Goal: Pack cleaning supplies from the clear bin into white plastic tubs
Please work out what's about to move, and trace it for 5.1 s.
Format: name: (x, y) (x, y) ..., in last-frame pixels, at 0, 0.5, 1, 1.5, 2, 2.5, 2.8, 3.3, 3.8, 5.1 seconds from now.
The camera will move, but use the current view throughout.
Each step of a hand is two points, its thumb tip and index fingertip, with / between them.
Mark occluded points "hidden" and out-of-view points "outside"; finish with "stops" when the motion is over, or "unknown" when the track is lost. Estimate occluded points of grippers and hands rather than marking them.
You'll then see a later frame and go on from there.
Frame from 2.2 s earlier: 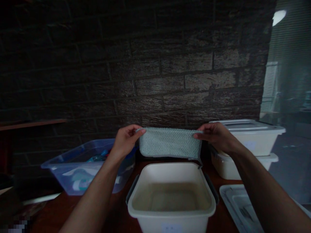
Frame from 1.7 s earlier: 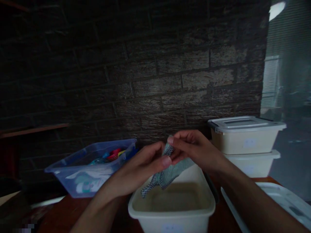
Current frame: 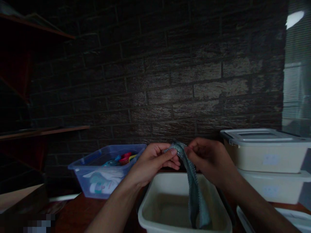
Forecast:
light green cleaning cloth: (194, 184) (188, 190) (188, 185) (184, 186) (177, 169) (169, 166) (168, 159) (172, 148) (170, 153) (171, 149)
left hand: (178, 151)/(180, 159) (179, 154)/(179, 158) (178, 153)/(177, 159) (175, 148)/(176, 157) (165, 139)/(163, 143) (149, 131)/(147, 137) (141, 131)/(140, 133) (139, 132)/(140, 133) (139, 132)/(141, 132) (139, 133)/(139, 134)
right hand: (186, 152)/(187, 158) (182, 158)/(178, 159) (183, 157)/(179, 159) (179, 163)/(175, 163) (177, 170)/(177, 155) (178, 162)/(178, 169) (190, 159)/(189, 164) (198, 144)/(196, 146) (194, 149)/(190, 144) (196, 145)/(194, 137)

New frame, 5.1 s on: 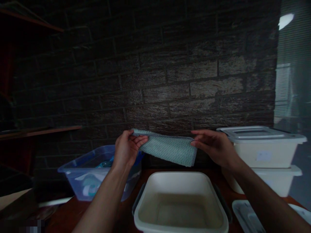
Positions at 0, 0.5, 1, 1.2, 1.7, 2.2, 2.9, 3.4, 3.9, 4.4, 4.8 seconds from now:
light green cleaning cloth: (168, 148) (158, 142) (168, 159) (178, 167) (188, 177) (190, 178) (184, 188) (179, 187) (170, 169) (166, 151) (168, 148)
left hand: (135, 133)/(134, 134) (135, 134)/(135, 131) (156, 146)/(157, 147) (166, 150)/(165, 156) (169, 149)/(170, 150) (170, 150)/(170, 148) (175, 157)/(175, 158) (176, 154)/(175, 154) (146, 133)/(146, 135) (142, 131)/(141, 133) (144, 130)/(142, 132)
right hand: (193, 144)/(191, 136) (189, 164)/(188, 165) (183, 158)/(175, 149) (184, 151)/(178, 153) (192, 143)/(187, 149) (195, 135)/(194, 145) (178, 152)/(179, 163) (176, 157)/(180, 167) (189, 167)/(192, 169) (194, 141)/(190, 135) (199, 131)/(198, 136)

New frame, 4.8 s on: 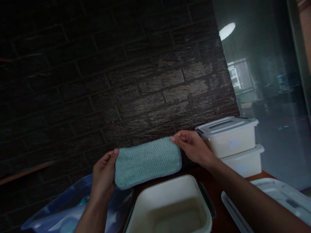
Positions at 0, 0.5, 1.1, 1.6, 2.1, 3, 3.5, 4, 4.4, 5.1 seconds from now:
light green cleaning cloth: (148, 162) (141, 163) (141, 166) (149, 159) (150, 158) (155, 164) (149, 161) (155, 158) (157, 161) (158, 158)
left hand: (121, 151)/(121, 153) (108, 152)/(110, 153) (103, 154)/(106, 155) (115, 151)/(116, 152) (118, 150)/(119, 151) (122, 150)/(125, 153) (119, 151)/(122, 155) (125, 151)/(127, 156) (126, 151)/(128, 154) (126, 151)/(129, 154)
right hand: (171, 139)/(173, 143) (169, 144)/(174, 144) (172, 140)/(176, 142) (178, 133)/(182, 136) (179, 131)/(184, 134) (175, 140)/(179, 138) (168, 149)/(169, 150) (176, 141)/(178, 144) (179, 137)/(181, 146) (183, 134)/(186, 144)

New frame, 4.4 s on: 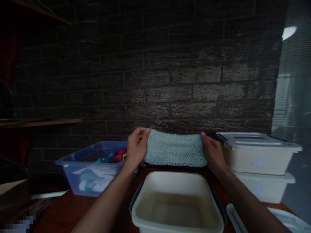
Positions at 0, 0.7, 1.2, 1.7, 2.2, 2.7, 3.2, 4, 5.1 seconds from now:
light green cleaning cloth: (175, 150) (177, 147) (179, 146) (178, 146) (179, 149) (177, 146) (177, 145) (177, 145) (182, 181)
left hand: (150, 130)/(150, 134) (150, 131)/(151, 134) (152, 131)/(153, 133) (149, 131)/(150, 135) (152, 136)/(154, 142) (150, 134)/(152, 135) (149, 133)/(150, 135) (147, 133)/(149, 135) (160, 158)/(157, 167)
right hand: (202, 134)/(200, 144) (208, 133)/(207, 143) (210, 132)/(208, 143) (211, 132)/(209, 143) (208, 134)/(206, 144) (206, 136)/(207, 145) (208, 135)/(209, 145) (208, 134)/(209, 144) (203, 157)/(206, 167)

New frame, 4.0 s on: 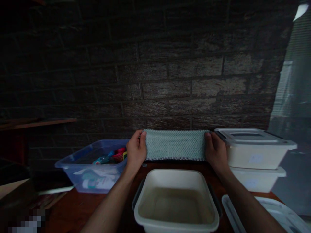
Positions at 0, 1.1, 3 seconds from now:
light green cleaning cloth: (175, 145) (181, 179) (177, 202)
left hand: (145, 134)/(147, 135) (159, 158)/(157, 167) (166, 217)/(174, 213)
right hand: (207, 134)/(207, 143) (201, 156)/(204, 165) (188, 217)/(177, 202)

